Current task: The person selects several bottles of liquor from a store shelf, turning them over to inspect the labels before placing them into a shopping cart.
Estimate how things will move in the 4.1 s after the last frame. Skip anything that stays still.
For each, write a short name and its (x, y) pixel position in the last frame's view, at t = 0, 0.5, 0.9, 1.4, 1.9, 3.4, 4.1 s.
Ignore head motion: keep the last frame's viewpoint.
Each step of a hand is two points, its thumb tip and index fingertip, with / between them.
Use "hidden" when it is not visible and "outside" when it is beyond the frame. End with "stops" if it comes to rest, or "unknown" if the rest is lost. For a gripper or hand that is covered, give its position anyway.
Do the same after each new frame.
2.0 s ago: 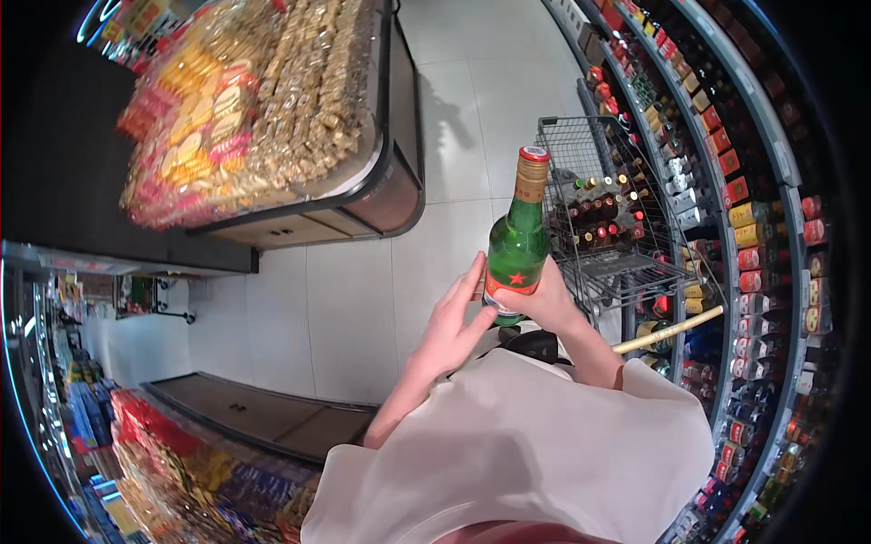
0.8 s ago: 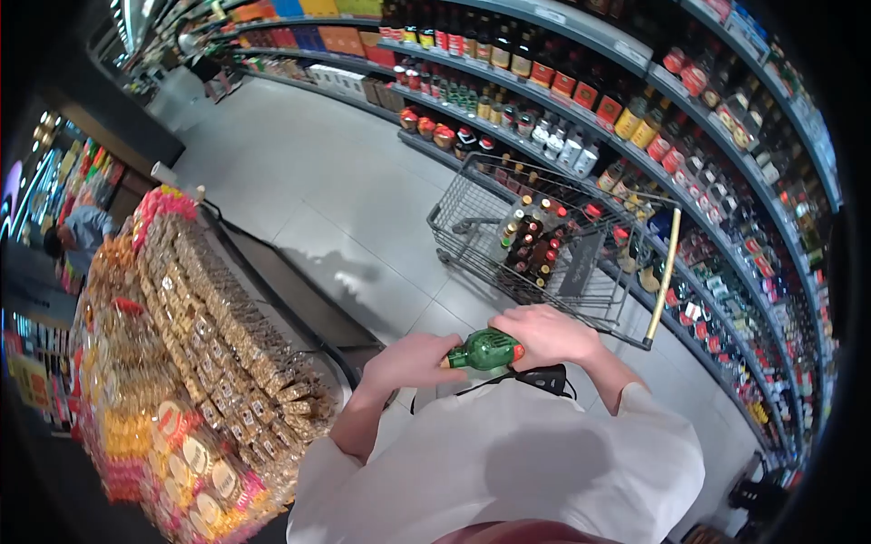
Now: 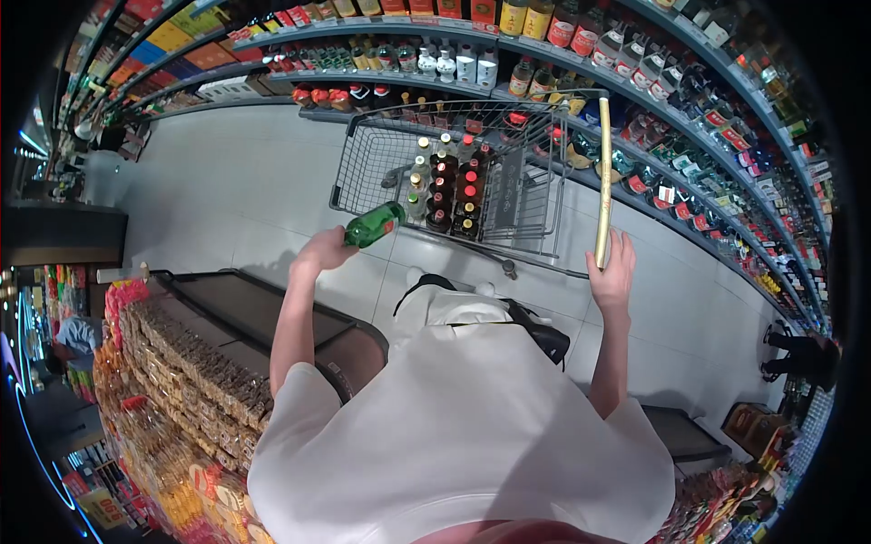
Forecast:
green glass liquor bottle with red star label: (373, 226) (385, 173) (387, 188) (393, 196) (396, 192) stops
left hand: (355, 244)/(342, 237) (375, 176)/(366, 182) (379, 185)/(378, 186) (390, 186)/(389, 189) (396, 186)/(394, 183) (396, 186)/(394, 177) (416, 204)/(418, 195)

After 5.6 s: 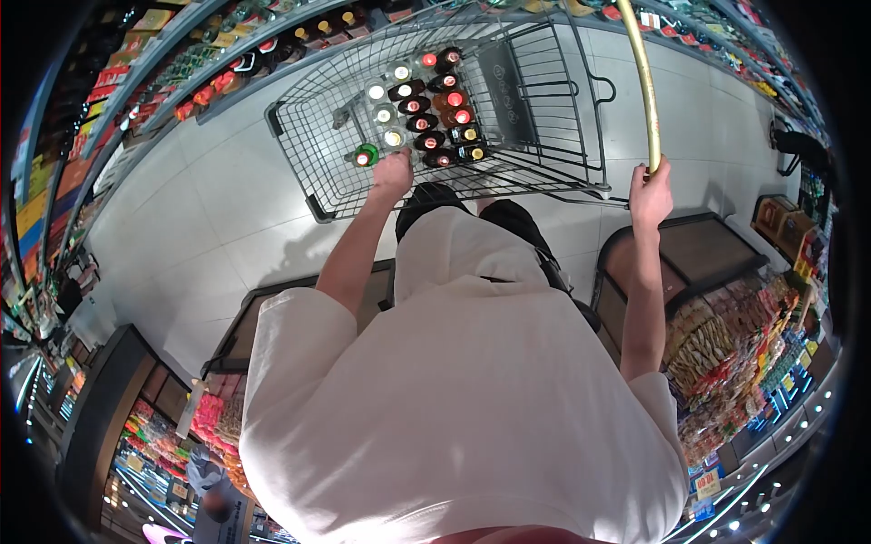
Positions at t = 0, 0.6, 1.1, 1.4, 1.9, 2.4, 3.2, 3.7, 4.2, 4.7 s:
left hand: (409, 162)/(404, 153) (412, 147)/(404, 149) (407, 147)/(403, 151) (408, 153)/(403, 155) (411, 159)/(401, 159) (417, 158)/(388, 136) (407, 147)/(390, 134) (407, 147)/(392, 136) (404, 149)/(392, 135) (387, 148)/(377, 136)
right hand: (643, 161)/(659, 152) (644, 161)/(659, 153) (526, 131)/(533, 104) (397, 146)/(399, 129) (391, 147)/(395, 136) (390, 146)/(399, 136) (380, 124)/(382, 110) (381, 124)/(390, 113) (375, 99)/(375, 87) (376, 104)/(378, 94)

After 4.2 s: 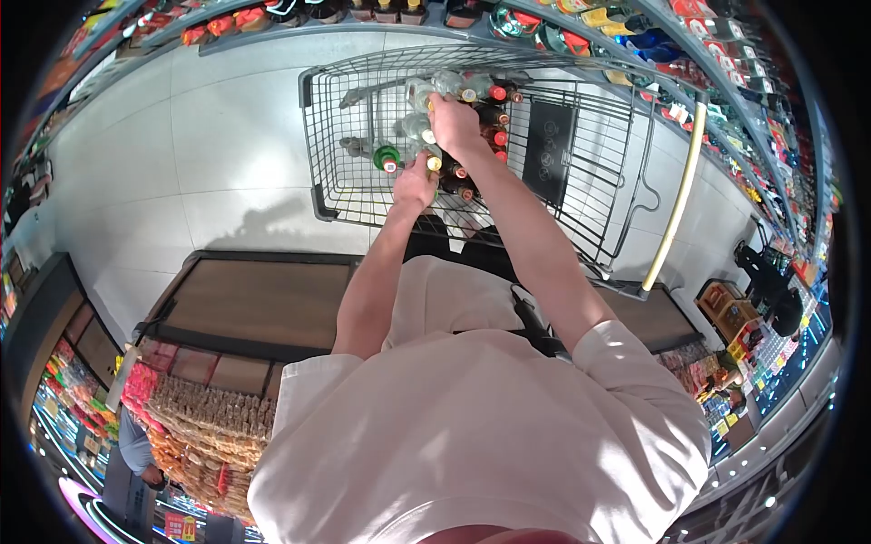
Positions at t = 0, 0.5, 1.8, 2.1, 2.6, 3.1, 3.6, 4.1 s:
green glass liquor bottle with red star label: (386, 159) (386, 159) (381, 84) (396, 83) (396, 80) (413, 77) (432, 83) (430, 77)
clear bottle with gold cap: (425, 97) (422, 104) (422, 103) (422, 103) (423, 103) (422, 106) (426, 116) (425, 113)
left hand: (434, 170)/(427, 151) (425, 168)/(416, 149) (382, 88)/(372, 79) (397, 85)/(388, 76) (397, 83)/(388, 76) (412, 79)/(402, 72) (427, 83)/(426, 74) (444, 79)/(420, 73)
right hand: (430, 110)/(433, 96) (429, 115)/(434, 105) (434, 116)/(426, 106) (435, 115)/(428, 105) (435, 113)/(431, 101) (427, 113)/(426, 106) (434, 124)/(430, 120) (433, 124)/(433, 114)

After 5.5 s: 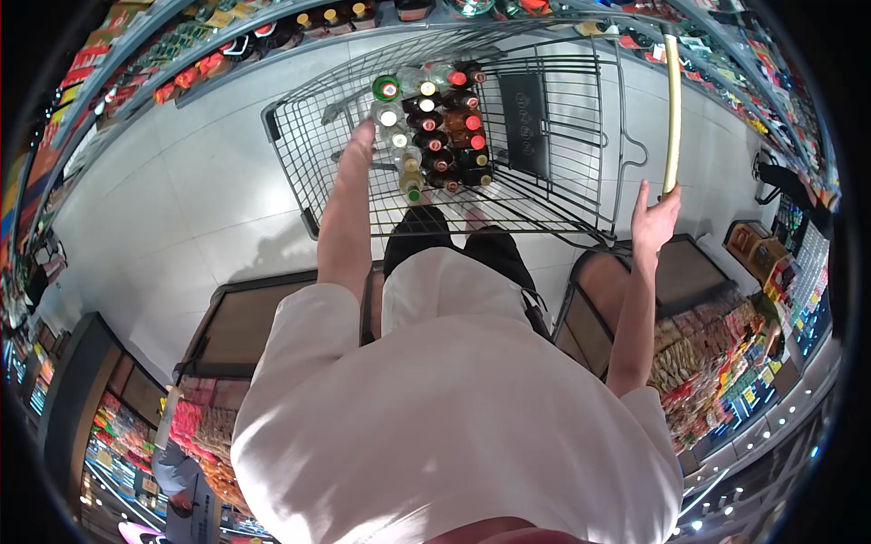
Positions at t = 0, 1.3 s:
left hand: (372, 110)/(371, 115) (346, 166)/(345, 162)
right hand: (645, 178)/(678, 180) (649, 195)/(685, 186)

